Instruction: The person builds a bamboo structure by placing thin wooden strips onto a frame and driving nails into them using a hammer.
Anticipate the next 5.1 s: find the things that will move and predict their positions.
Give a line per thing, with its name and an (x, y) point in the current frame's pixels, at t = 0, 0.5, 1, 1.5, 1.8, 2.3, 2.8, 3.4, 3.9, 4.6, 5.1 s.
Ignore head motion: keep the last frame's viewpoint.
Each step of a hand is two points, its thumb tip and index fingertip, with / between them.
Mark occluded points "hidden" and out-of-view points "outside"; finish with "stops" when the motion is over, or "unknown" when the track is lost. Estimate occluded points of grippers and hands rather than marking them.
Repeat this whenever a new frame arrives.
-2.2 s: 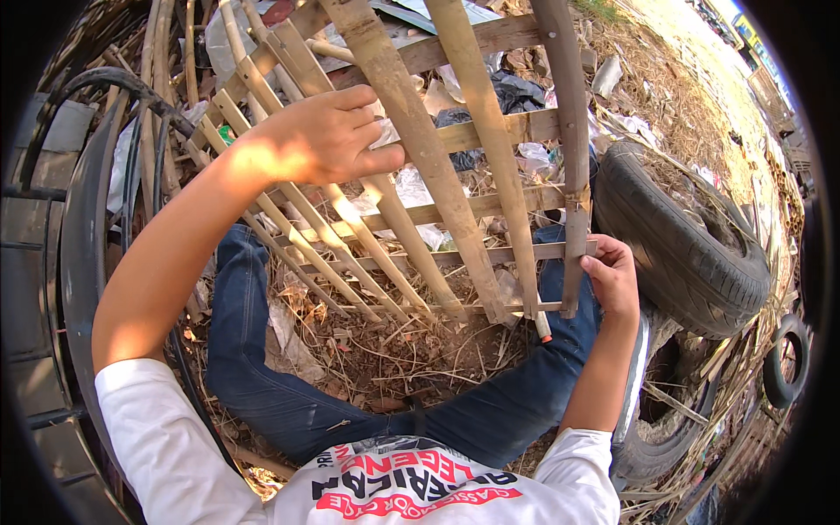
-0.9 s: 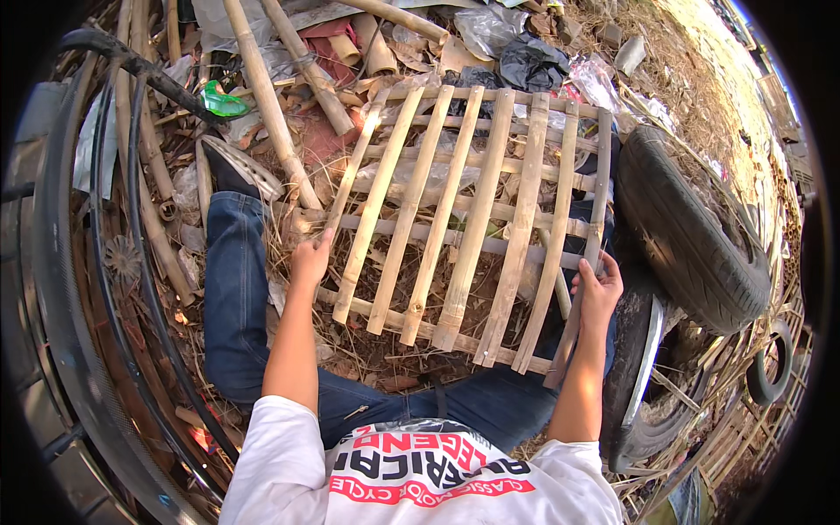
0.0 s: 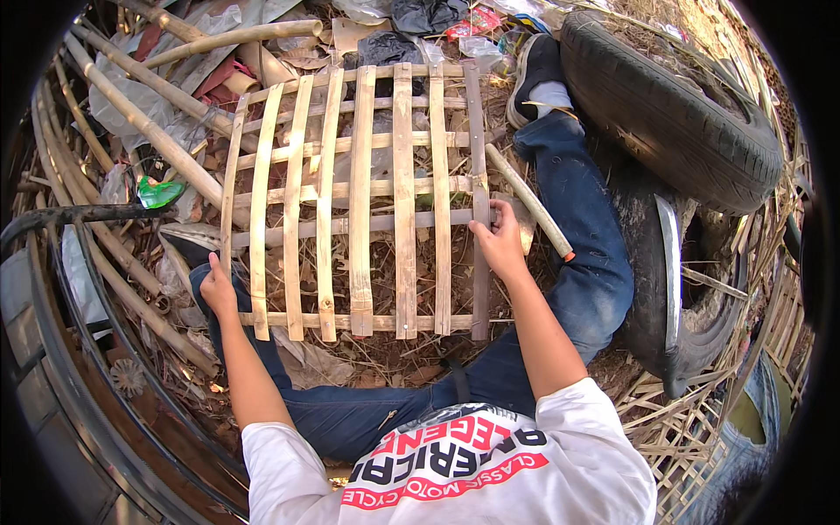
bamboo lattice frame: (357, 197) (377, 206) (376, 203) (375, 206) (377, 200) (376, 198) (377, 198) (378, 196) (376, 195) (373, 192) (369, 192)
left hand: (211, 253)/(226, 283) (231, 255)/(245, 282) (246, 262)/(255, 278) (241, 262)/(261, 277) (231, 269)/(255, 280) (240, 262)/(254, 273) (419, 274)/(401, 246) (475, 292)/(469, 234) (464, 278)/(464, 228) (462, 261)/(455, 218) (466, 261)/(458, 219)
right hand: (473, 223)/(487, 203) (490, 243)/(505, 231) (503, 245)/(520, 226) (504, 249)/(524, 226) (505, 248)/(526, 229) (504, 253)/(511, 227) (499, 260)/(506, 231) (492, 258)/(503, 227) (485, 252)/(499, 222) (486, 232)/(505, 194) (490, 232)/(505, 192)

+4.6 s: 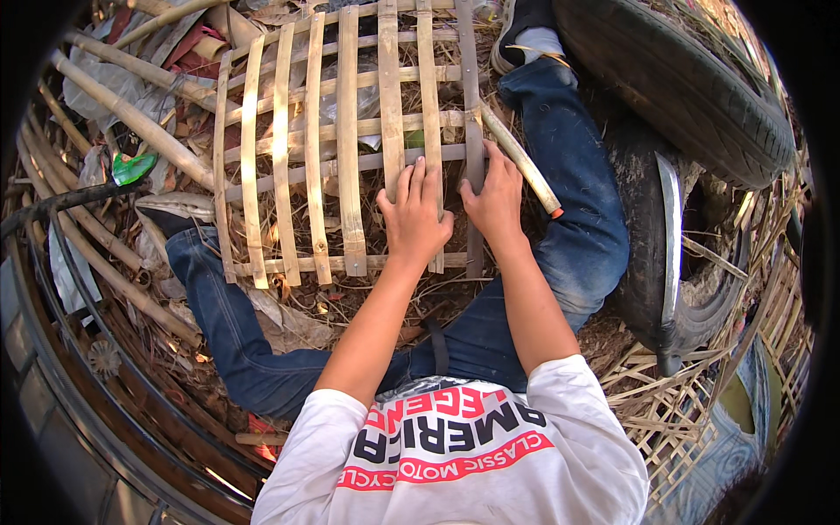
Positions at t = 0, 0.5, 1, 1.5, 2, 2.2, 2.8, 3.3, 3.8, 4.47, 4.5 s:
left hand: (441, 213)/(433, 167) (447, 214)/(436, 169) (448, 212)/(441, 177) (448, 211)/(435, 169) (454, 209)/(440, 168) (455, 208)/(442, 168) (462, 215)/(449, 173) (460, 214)/(452, 176) (453, 219)/(450, 181) stops
right hand: (468, 183)/(488, 142) (472, 182)/(489, 139) (485, 180)/(493, 139) (485, 177)/(494, 141) (483, 179)/(490, 150) (487, 179)/(495, 150) (497, 187)/(502, 160) (497, 191)/(500, 162) (502, 191)/(499, 166) stops

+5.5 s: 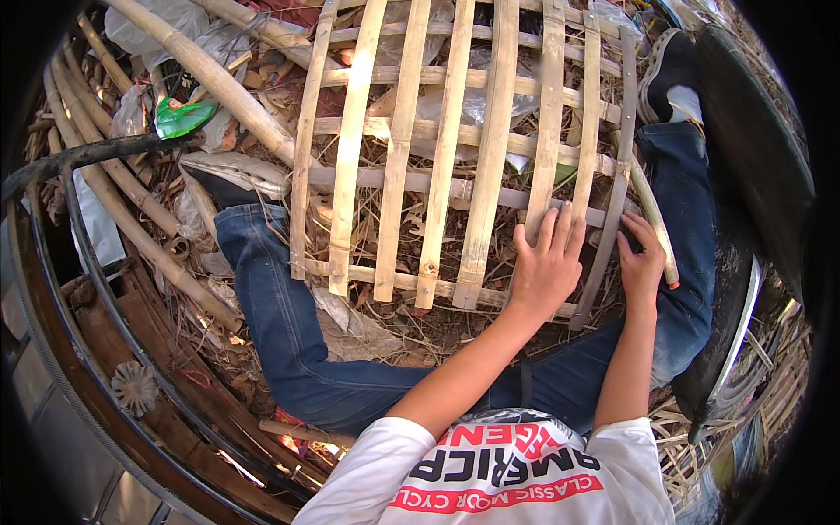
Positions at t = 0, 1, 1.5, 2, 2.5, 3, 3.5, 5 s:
bamboo lattice frame: (467, 144) (476, 150) (501, 163) (478, 154) (475, 140) (482, 143) (491, 144) (482, 146)
left hand: (572, 257)/(578, 219) (568, 250)/(571, 214) (556, 267)/(554, 223) (381, 236)/(340, 214) (338, 237)/(289, 221) (344, 224)/(284, 200) (359, 220)/(302, 191) (587, 231)/(591, 215)
right hand: (624, 235)/(627, 216) (609, 257)/(611, 219) (608, 290)/(631, 250) (628, 390)/(634, 384) (625, 354)/(635, 342) (613, 346)/(624, 341) (628, 329)/(632, 322) (611, 220)/(615, 213)

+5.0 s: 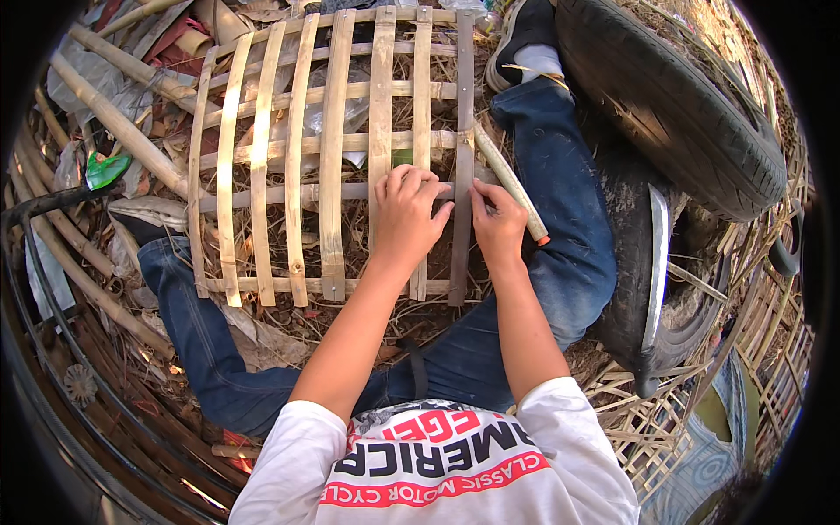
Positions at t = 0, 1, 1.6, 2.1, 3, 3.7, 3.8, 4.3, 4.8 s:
hammer with pale wooden handle: (504, 175) (504, 175) (501, 162) (514, 168) (518, 249) (503, 248) (512, 247) (510, 245) (518, 247)
left hand: (447, 207)/(446, 190) (462, 195)/(459, 188) (468, 192)/(460, 191) stops
right hand: (475, 192)/(477, 184) (472, 193)/(473, 184) (493, 178)/(508, 170) (516, 198)/(531, 199) (519, 288)/(509, 306) (511, 283)/(500, 305) (519, 286)/(505, 307) (515, 279)/(503, 303) (520, 286)/(506, 311)

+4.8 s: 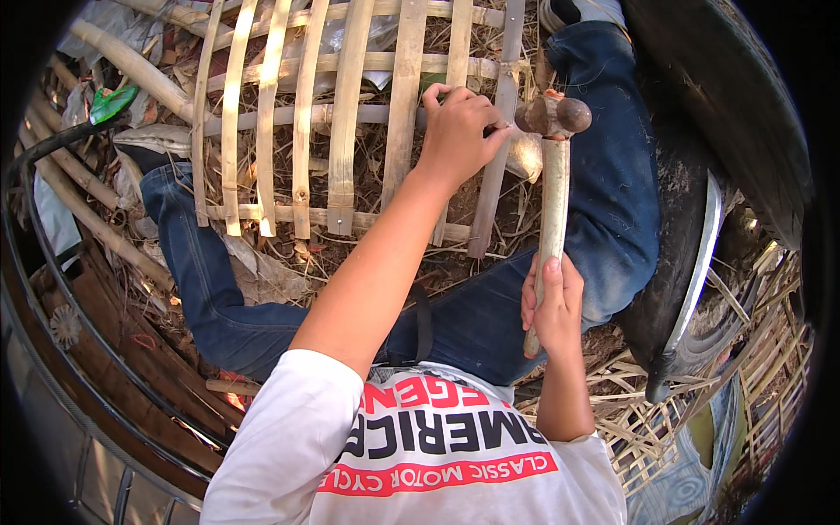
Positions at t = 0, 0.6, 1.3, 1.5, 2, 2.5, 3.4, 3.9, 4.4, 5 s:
bamboo lattice frame: (349, 85) (349, 87) (350, 87) (347, 86) (348, 90) (347, 92) (351, 93) (346, 100) (347, 105) (345, 112)
hammer with pale wooden handle: (554, 203) (541, 210) (548, 203) (558, 199) (551, 203) (551, 204) (560, 199) (557, 198) (546, 192) (537, 203)
left hand: (503, 133)/(494, 130) (502, 133)/(492, 128) (507, 131)/(495, 130) (504, 130)/(495, 129) (503, 132)/(492, 130) (507, 131)/(506, 106) (504, 130)/(505, 106) (499, 128)/(499, 105) (496, 150)/(501, 104) (492, 160)/(503, 108)

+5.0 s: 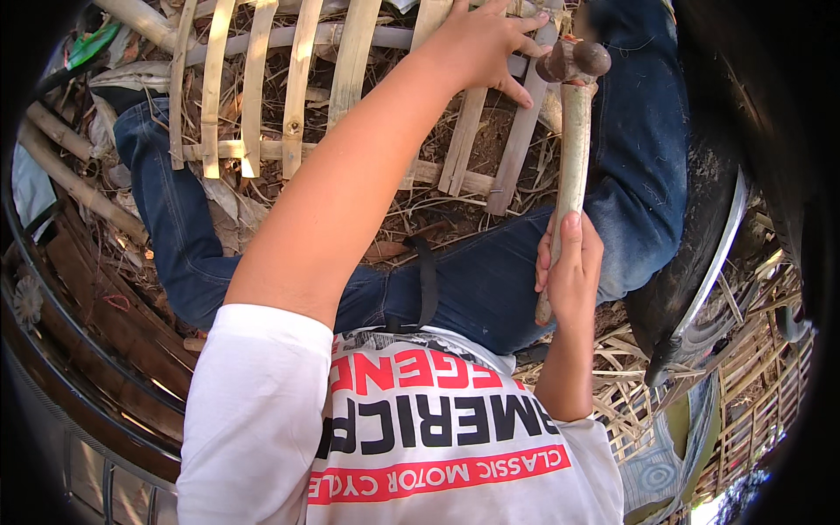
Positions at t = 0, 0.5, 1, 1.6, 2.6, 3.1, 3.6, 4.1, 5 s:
bamboo lattice frame: (360, 29) (360, 29) (355, 41) (359, 29) (347, 57) (365, 4) outside (323, 26) outside
hammer with pale wooden handle: (575, 157) (576, 156) (572, 146) (593, 161) (588, 154) (636, 178) (585, 173) (708, 144) (680, 148)
left hand: (525, 102)/(544, 50) (531, 100)/(552, 48) (529, 98)/(550, 46) (527, 101)/(549, 46) (529, 97)/(552, 38) (512, 95)/(545, 27) (263, 133)/(234, 113) (230, 135)/(217, 137) (478, 64)/(482, 43)
right hand: (574, 204)/(548, 235) (579, 199)/(550, 229) (572, 187)/(548, 218) (589, 209)/(555, 236) (597, 191)/(562, 218) (625, 219)/(590, 237) (576, 197)/(565, 218) (697, 175)/(706, 181) (673, 169)/(663, 187)

